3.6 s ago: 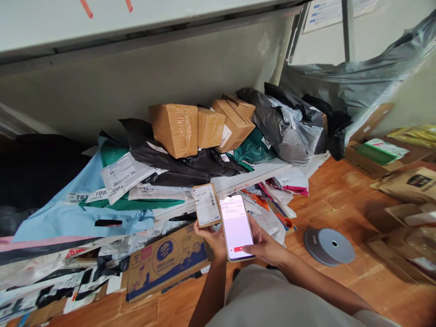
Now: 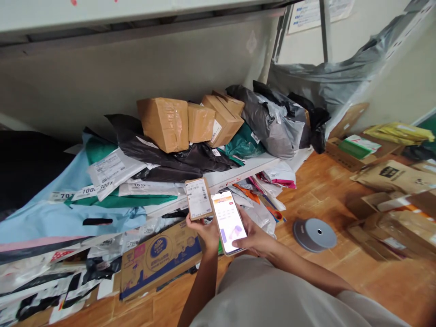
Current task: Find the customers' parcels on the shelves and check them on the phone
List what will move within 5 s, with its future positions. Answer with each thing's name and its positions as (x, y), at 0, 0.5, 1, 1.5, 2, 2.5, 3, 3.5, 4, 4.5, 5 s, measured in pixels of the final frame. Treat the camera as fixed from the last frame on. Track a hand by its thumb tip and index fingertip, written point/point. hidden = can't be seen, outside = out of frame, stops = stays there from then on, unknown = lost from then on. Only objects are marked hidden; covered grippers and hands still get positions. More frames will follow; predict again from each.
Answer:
small cardboard box with white label: (198, 199) (198, 199) (199, 199) (199, 199) (199, 199) (199, 199) (199, 200) (199, 200) (199, 199) (199, 199) (193, 210)
smartphone with lit screen: (229, 222) (230, 222) (233, 220) (233, 219) (232, 220) (231, 219) (233, 222) (232, 221) (236, 228) (235, 231) (251, 222)
left hand: (217, 214)/(191, 213) (217, 214)/(191, 215) (217, 213)/(191, 214) (217, 213)/(191, 214) (219, 213)/(192, 214) (217, 213)/(191, 214) (216, 212)/(191, 214) (217, 212)/(191, 214) (217, 212)/(191, 214) (215, 214)/(189, 213) (206, 226)/(180, 230)
right hand: (235, 246)/(230, 203) (230, 247)/(234, 203) (234, 233)/(238, 203) (234, 236)/(237, 201) (233, 231)/(236, 203) (238, 222)/(238, 207) (238, 207)/(229, 210) (238, 207)/(230, 209) (235, 205)/(229, 211) (243, 209)/(231, 213) (254, 203)/(237, 216)

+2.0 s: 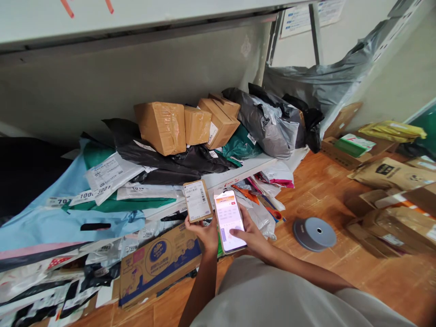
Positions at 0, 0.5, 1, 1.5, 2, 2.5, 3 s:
small cardboard box with white label: (198, 201) (197, 201) (198, 201) (198, 202) (198, 201) (198, 201) (191, 212)
smartphone with lit screen: (230, 221) (229, 219) (232, 223) (231, 222) (235, 229) (234, 232) (250, 222)
left hand: (217, 215)/(191, 216) (216, 214)/(190, 216) (215, 214)/(190, 216) (215, 213)/(190, 216) (216, 214)/(190, 216) (213, 215)/(188, 215) (205, 227)/(179, 232)
right hand: (231, 232)/(234, 203) (236, 222)/(236, 208) (237, 208)/(228, 211) (237, 208)/(229, 210) (233, 205)/(228, 212) (241, 209)/(229, 214) (252, 203)/(236, 216)

